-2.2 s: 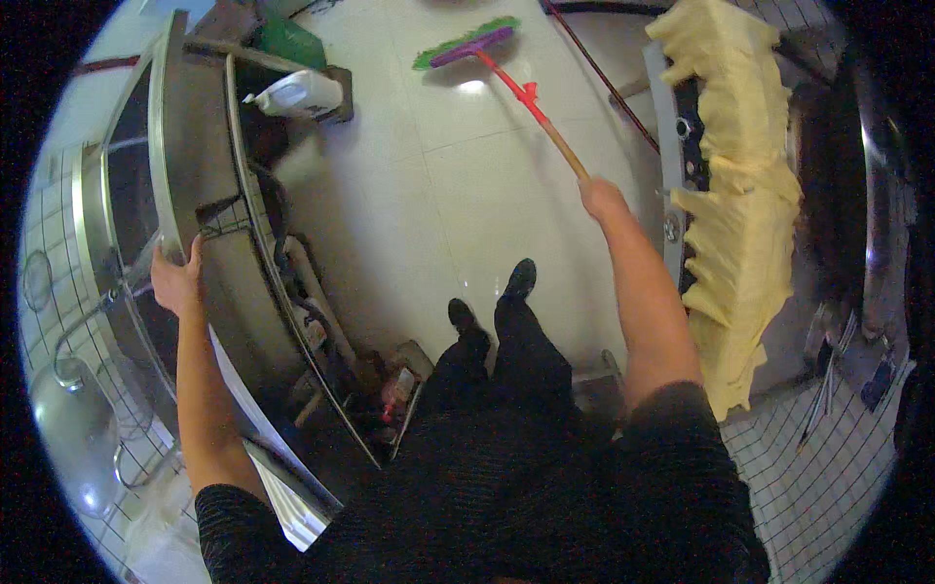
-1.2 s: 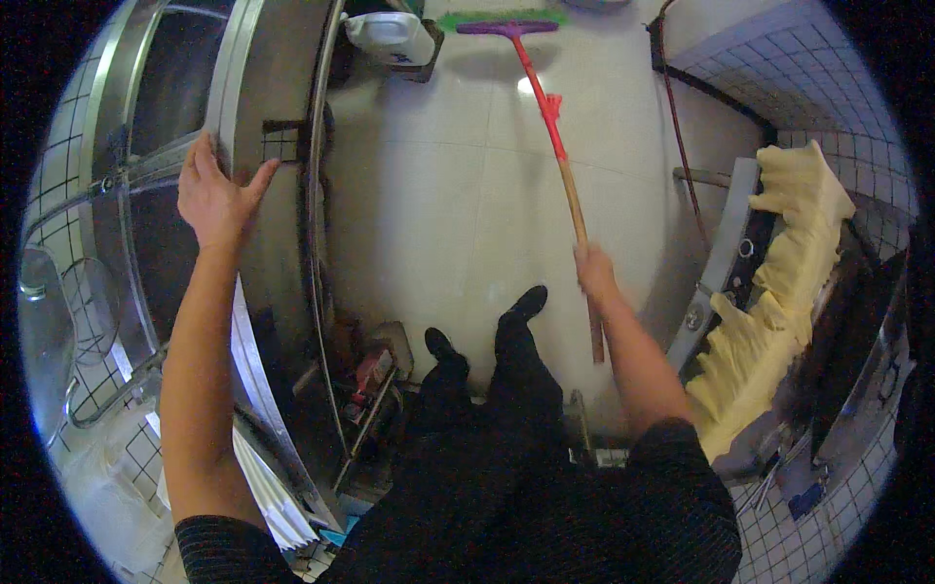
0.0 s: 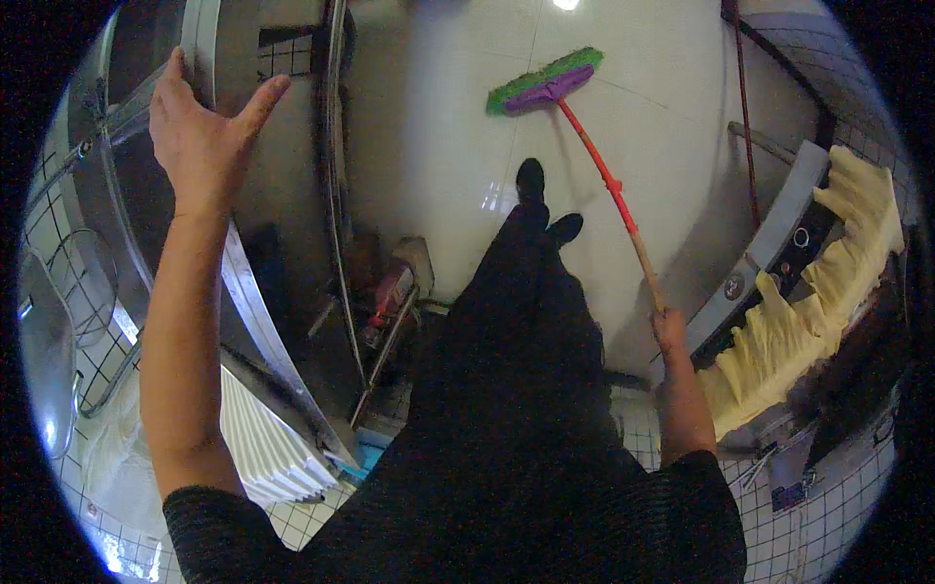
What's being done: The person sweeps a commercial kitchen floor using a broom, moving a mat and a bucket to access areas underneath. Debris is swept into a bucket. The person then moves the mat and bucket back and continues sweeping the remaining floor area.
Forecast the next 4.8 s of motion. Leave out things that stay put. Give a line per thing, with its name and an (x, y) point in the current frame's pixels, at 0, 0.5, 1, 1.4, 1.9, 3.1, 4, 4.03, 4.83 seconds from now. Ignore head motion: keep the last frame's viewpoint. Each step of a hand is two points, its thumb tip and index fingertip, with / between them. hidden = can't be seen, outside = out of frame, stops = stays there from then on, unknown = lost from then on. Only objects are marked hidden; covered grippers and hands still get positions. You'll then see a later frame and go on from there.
broom with green and purple head and red-wood handle: (617, 196) (501, 168) (427, 100) (539, 15) (452, 17) (445, 13) (494, 141) (489, 142) (635, 182)
left hand: (277, 76)/(178, 52) (275, 94)/(184, 51) (242, 119)/(152, 99) (247, 127)/(157, 93) (241, 133)/(148, 116) (249, 123)/(161, 91) (255, 93)/(172, 63) stops
right hand: (650, 307)/(659, 311) (587, 189)/(599, 189) (461, 78)/(466, 77) (632, 17)/(652, 19) (518, 44)/(533, 48) (500, 55)/(515, 71) (579, 164)/(596, 163) (558, 157)/(575, 155) (679, 316)/(689, 310)

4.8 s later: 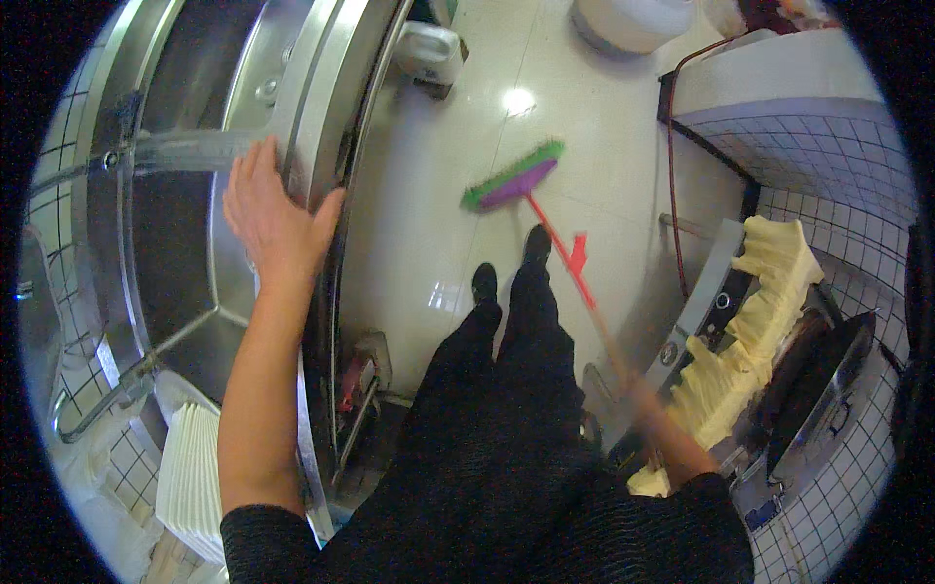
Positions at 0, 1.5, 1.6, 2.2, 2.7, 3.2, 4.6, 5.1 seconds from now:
broom with green and purple head and red-wood handle: (579, 280) (573, 108) (589, 131) (584, 121) (632, 178) (633, 174) (603, 8) (665, 7)
left hand: (330, 191)/(273, 136) (321, 207)/(264, 161) (324, 205)/(260, 164) (335, 189)/(257, 150) (588, 30)/outside (570, 3)/outside (475, 60)/(459, 59) (496, 58)/(487, 66)
right hand: (621, 385)/(629, 379) (658, 143)/(658, 164) (678, 182)/(676, 205) (671, 124)/(673, 145) (743, 180)/(739, 193) (747, 176)/(743, 182) outside outside

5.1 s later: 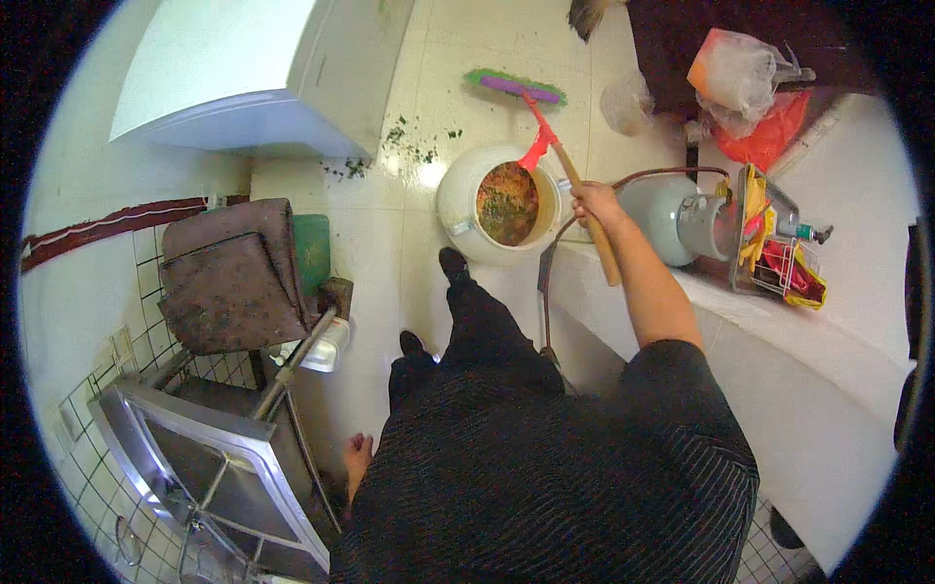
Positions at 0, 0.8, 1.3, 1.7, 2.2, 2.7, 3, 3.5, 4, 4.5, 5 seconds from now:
broom with green and purple head and red-wood handle: (551, 137) (599, 153) (599, 153) (599, 153) (599, 153) (599, 153) (599, 153) (599, 153) (599, 153) (599, 153) (622, 190)
folded brown mat: (234, 274) (234, 274) (234, 274) (241, 259) (234, 248) (213, 286) hidden hidden hidden hidden hidden
green plastic bin: (310, 251) (310, 251) (310, 251) (238, 192) (261, 248) (321, 356) (220, 332) outside outside outside outside
left hand: (368, 436)/(365, 438) (326, 350)/(307, 355) (241, 353)/(254, 348) (239, 346)/(255, 333) (235, 341)/(243, 313) (211, 399)/(216, 373) (100, 504)/(113, 505) unknown
right hand: (572, 190)/(572, 194) (577, 221)/(571, 205) (262, 169)/(271, 162) (252, 177)/(266, 195) (273, 147)/(274, 167) (349, 65)/(342, 101) (155, 18)/(186, 74) unknown

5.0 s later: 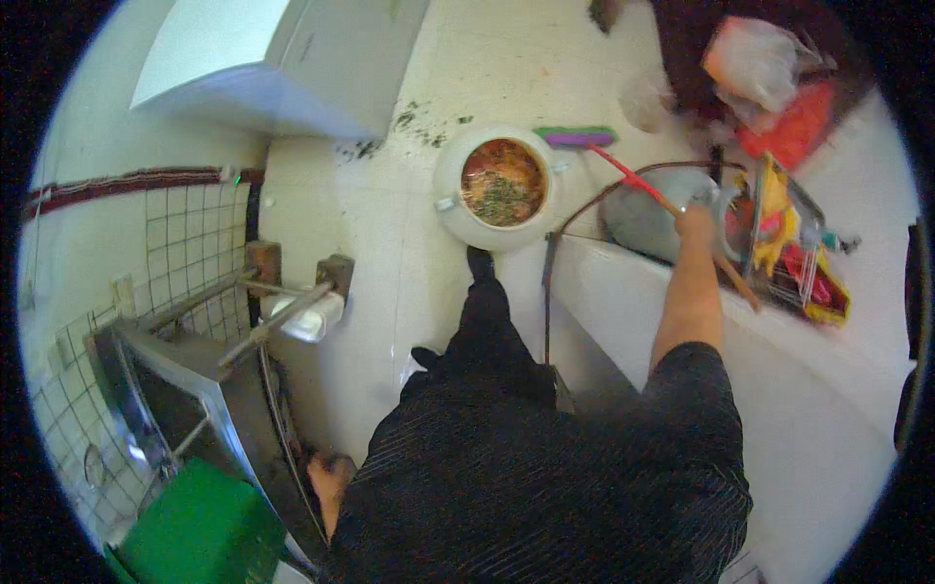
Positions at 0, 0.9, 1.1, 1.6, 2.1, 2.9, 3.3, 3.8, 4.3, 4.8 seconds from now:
broom with green and purple head and red-wood handle: (643, 185) (657, 130) (647, 88) (486, 185) (351, 173) (429, 188) (499, 166) (382, 162) (463, 199) (435, 187)
left hand: (337, 454)/(325, 446) (234, 351)/(206, 335) (186, 325)/(168, 317) (176, 319)/(163, 311) (181, 320)/(164, 312) (176, 317)/(163, 310) (177, 316)/(163, 309) (171, 318)/(165, 310) stops
right hand: (684, 212)/(689, 216) (702, 192)/(715, 200) (707, 157)/(722, 167) (469, 228)/(498, 232) (320, 194)/(332, 192) (405, 206)/(424, 199) (477, 174)/(495, 164) (348, 176)/(370, 174) (440, 238)/(458, 238) (409, 207)/(437, 215)

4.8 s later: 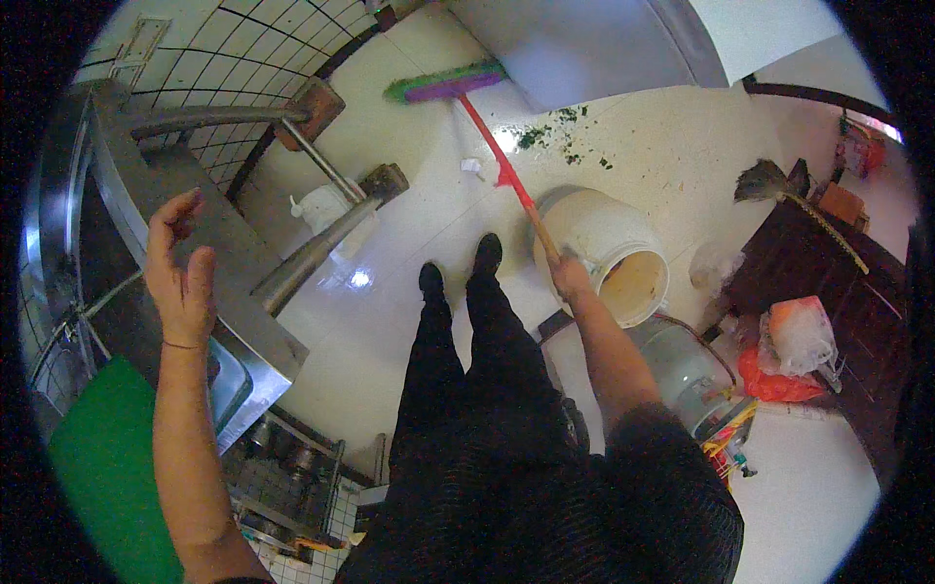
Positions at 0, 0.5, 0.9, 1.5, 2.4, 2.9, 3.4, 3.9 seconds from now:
broom with green and purple head and red-wood handle: (513, 178) (539, 233) (491, 154) (524, 241) (472, 342) (506, 270) (432, 266) (483, 214)
left hand: (206, 245)/(190, 194) (207, 240)/(192, 194) (202, 239)/(190, 194) (192, 218)/(190, 187) (203, 178)/(196, 149) (197, 176)/(196, 149) (199, 186)/(200, 162) (191, 191)/(194, 170)
right hand: (549, 249)/(558, 270) (571, 324)/(571, 344) (512, 210)/(521, 232) (537, 319)/(530, 339) (470, 401)/(468, 411) (479, 298)/(474, 307) (385, 297)/(382, 304) (437, 220)/(430, 216)

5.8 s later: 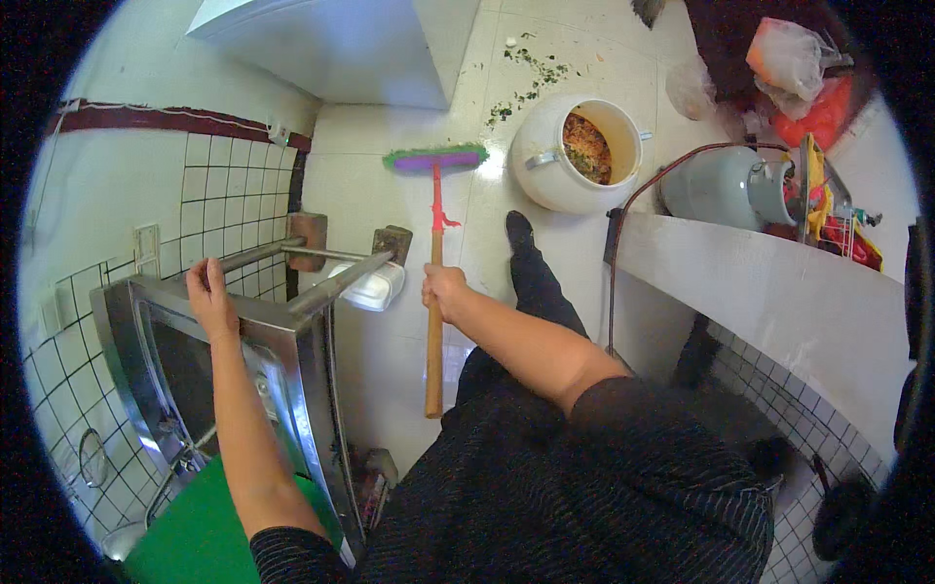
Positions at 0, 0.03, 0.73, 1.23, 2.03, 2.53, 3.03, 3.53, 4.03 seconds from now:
broom with green and purple head and red-wood handle: (437, 225) (440, 227) (526, 102) (486, 130) (495, 112) (610, 20) (676, 116) (689, 113) (674, 142)
left hand: (211, 261)/(210, 261) (211, 261)/(210, 261) (207, 276)/(207, 270) (211, 285)/(209, 278) (213, 293)/(209, 288) (215, 288)/(209, 285) (226, 263)/(223, 264) (536, 196)/(518, 176) (545, 180)/(538, 171)
right hand: (421, 262)/(422, 272) (426, 265)/(427, 275) (521, 127)/(519, 133) (467, 152)/(466, 160) (494, 119)/(489, 124) (632, 51)/(632, 56) (679, 191)/(679, 208) (680, 180)/(674, 198) (684, 212)/(680, 229)

